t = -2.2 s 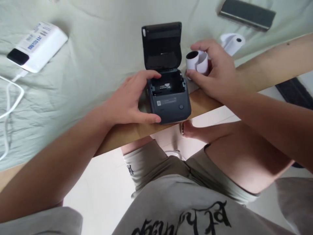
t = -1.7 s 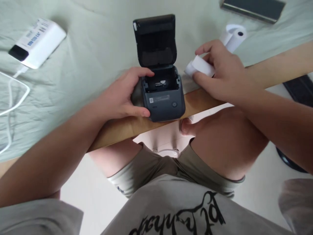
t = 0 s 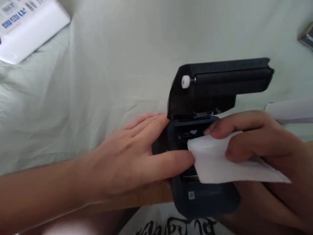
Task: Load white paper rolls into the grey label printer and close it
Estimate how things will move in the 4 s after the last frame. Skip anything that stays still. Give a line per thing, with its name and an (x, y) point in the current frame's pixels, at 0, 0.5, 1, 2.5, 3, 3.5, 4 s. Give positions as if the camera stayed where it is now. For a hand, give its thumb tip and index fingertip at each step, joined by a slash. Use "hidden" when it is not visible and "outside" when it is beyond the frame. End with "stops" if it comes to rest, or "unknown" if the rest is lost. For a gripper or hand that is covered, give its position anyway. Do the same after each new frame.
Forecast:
grey label printer: (203, 166) (203, 166) (203, 166) (203, 166) (203, 166) (217, 153) (208, 146)
white paper roll with wide black core: (218, 157) (215, 120) (234, 112) (205, 124) (203, 141) (211, 168) (217, 171)
left hand: (182, 161)/(187, 141) (183, 174)/(201, 124) (177, 176)/(190, 123) (165, 169)/(185, 119) (160, 190)/(184, 167) (169, 190)/(196, 169) (166, 171)/(191, 132)
right hand: (223, 162)/(212, 157) (221, 125)/(225, 126) (230, 127)/(223, 121) (226, 124)/(228, 116) unknown

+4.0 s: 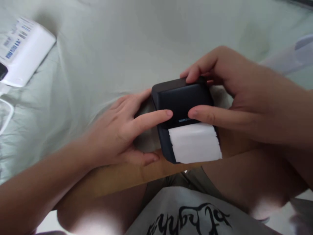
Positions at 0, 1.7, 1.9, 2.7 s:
left hand: (155, 148)/(170, 111) (150, 112)/(156, 93) (150, 112)/(157, 92) (148, 136)/(163, 113)
right hand: (180, 110)/(176, 87) (189, 105)/(183, 81) stops

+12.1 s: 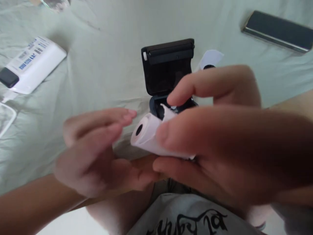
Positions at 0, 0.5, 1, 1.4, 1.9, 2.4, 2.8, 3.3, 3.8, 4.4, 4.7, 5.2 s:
white paper roll with narrow core: hidden hidden (142, 149) (135, 140) (131, 149) (136, 139) (144, 120) (151, 118) (157, 122) (173, 103) (178, 121) (181, 127)

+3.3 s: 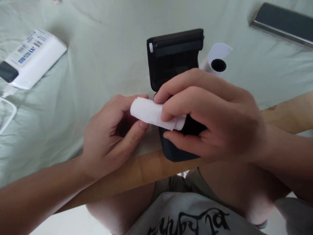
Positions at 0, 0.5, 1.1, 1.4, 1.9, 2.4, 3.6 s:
white paper roll with narrow core: (156, 114) (163, 118) (179, 98) (184, 117) (185, 124) (188, 136) (188, 137)
left hand: (149, 124)/(157, 104) (149, 127)/(156, 105) (148, 122)/(146, 122) (155, 146)/(161, 106) (161, 170)/(184, 134) (160, 163)/(185, 140) (163, 156)/(162, 104)
right hand: (176, 116)/(160, 120) (175, 108)/(175, 121) (190, 95)/(191, 102) (195, 110)/(189, 120) (207, 78)/(194, 73) (206, 84)/(249, 109) (181, 112)/(209, 119)

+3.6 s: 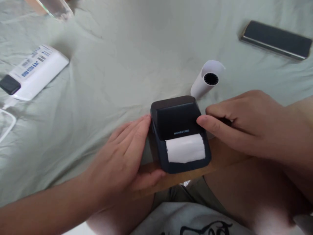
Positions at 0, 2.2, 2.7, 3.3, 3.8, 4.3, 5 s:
white paper roll with wide black core: (206, 81) (206, 81) (206, 81) (204, 83) (200, 94) (204, 97) (204, 100)
white paper roll with narrow core: (185, 148) hidden hidden hidden (248, 64) stops
left hand: (161, 166)/(159, 116) (167, 171)/(158, 111) (164, 173)/(157, 112) (164, 173)/(157, 113) (166, 176)/(157, 116) (164, 173)/(156, 116) (164, 174)/(156, 116)

